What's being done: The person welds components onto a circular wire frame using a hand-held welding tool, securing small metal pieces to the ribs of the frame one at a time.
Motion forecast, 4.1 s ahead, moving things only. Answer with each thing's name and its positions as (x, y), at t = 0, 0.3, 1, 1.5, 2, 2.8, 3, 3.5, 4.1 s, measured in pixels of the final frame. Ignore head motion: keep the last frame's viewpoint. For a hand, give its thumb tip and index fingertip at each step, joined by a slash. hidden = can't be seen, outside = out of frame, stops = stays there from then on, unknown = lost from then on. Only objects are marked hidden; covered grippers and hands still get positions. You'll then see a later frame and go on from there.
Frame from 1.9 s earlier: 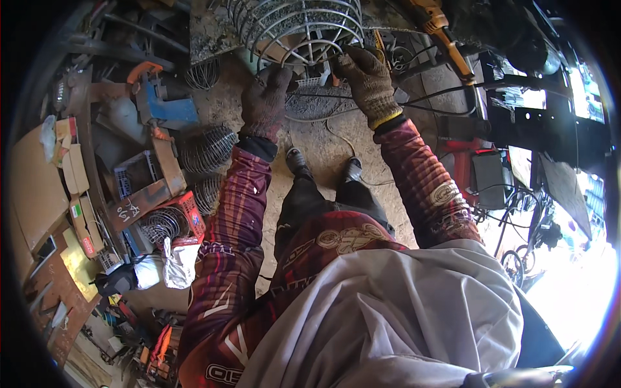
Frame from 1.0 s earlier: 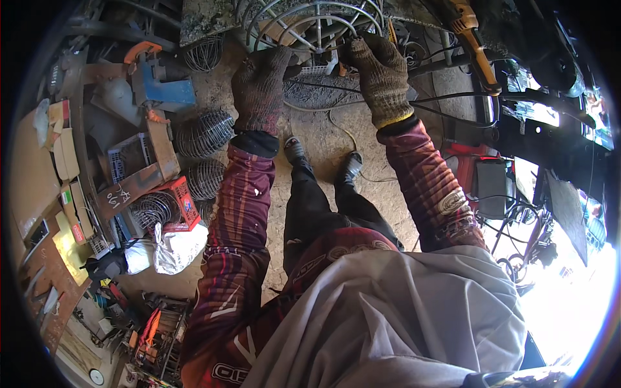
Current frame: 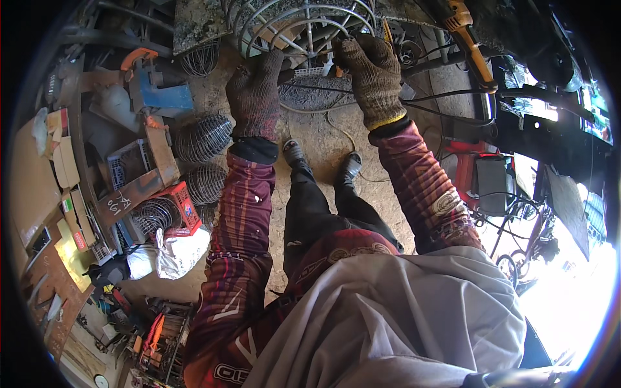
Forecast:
right hand: (343, 45)/(344, 41) (344, 45)/(345, 42) (340, 46)/(342, 43) (359, 46)/(354, 41) (343, 49)/(342, 47) (349, 44)/(340, 47) (348, 45)/(339, 47) (348, 44)/(338, 50) (346, 44)/(336, 52)

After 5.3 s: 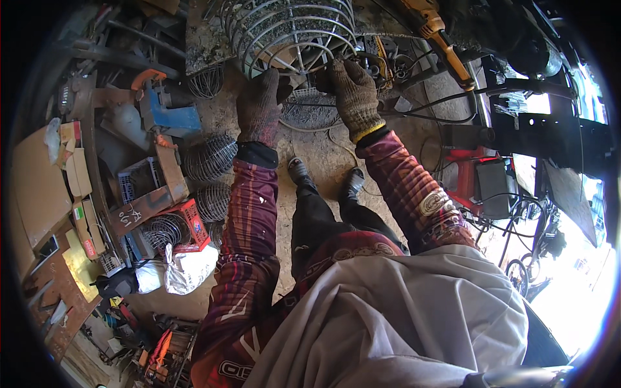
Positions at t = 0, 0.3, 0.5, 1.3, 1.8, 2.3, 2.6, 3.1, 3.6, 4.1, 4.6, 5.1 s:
round wire cage frame: (291, 32) (291, 35) (293, 35) (295, 37) (295, 37) (294, 35) (294, 34) (293, 33) (290, 32) (295, 18) stops
welding electrode holder with rod: (529, 86) (529, 86) (529, 86) (529, 86) (529, 86) (529, 86) (529, 86) (529, 86) (529, 86) (536, 86) (542, 89) (573, 141)
right hand: (334, 64)/(327, 69) (336, 63)/(327, 69) (337, 62)/(327, 68) (337, 61)/(329, 66) (336, 61)/(329, 65) (335, 62)/(329, 69) (334, 62)/(328, 69) (337, 62)/(329, 67) (441, 94)/(434, 86) (513, 80)/(525, 101) (516, 71)/(519, 78) (550, 137)/(557, 118)

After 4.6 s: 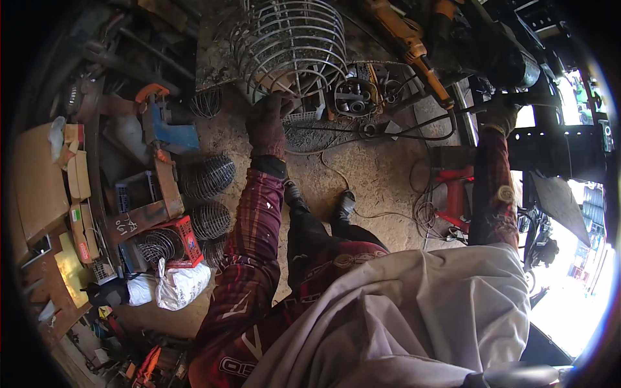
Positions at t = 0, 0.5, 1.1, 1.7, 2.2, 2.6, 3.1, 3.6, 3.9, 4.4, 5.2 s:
round wire cage frame: (291, 47) (292, 47) (289, 48) (291, 47) (292, 49) (289, 50) (291, 53) stops
welding electrode holder with rod: (519, 100) (547, 139) (528, 128) (487, 135) (484, 148) (477, 147) (479, 150) (469, 147) (470, 147) (462, 144) (459, 141)
right hand: (494, 86)/(498, 93) (523, 139)/(530, 121) (526, 157)/(529, 133) (472, 166)/(472, 133) (451, 163)/(456, 143) (448, 164)/(454, 140) (449, 170)/(457, 145) (449, 168)/(456, 143) (448, 167)/(462, 137) (444, 164)/(450, 139) (440, 164)/(447, 138)

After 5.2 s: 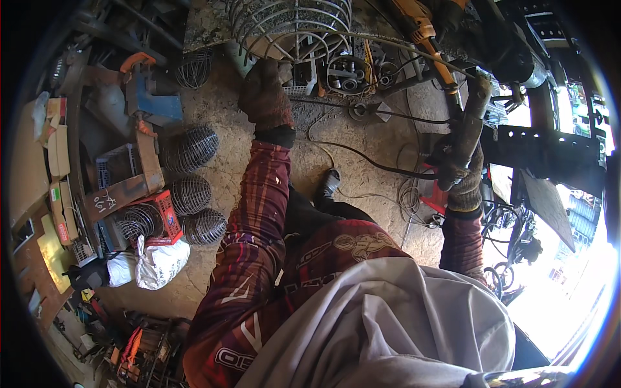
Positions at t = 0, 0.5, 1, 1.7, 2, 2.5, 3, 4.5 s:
left hand: (271, 63)/(270, 63) (270, 63)/(271, 63) (269, 64)/(270, 62) (269, 64)/(268, 63) (270, 62)/(269, 64) (276, 64)/(272, 66) (275, 63)/(273, 63) (267, 68)/(259, 56)
right hand: (442, 149)/(451, 124) (453, 143)/(453, 118) (447, 144)/(452, 118) (444, 142)/(449, 118) (443, 139)/(451, 121) (447, 140)/(451, 116) (457, 139)/(466, 113) (458, 136)/(450, 117)

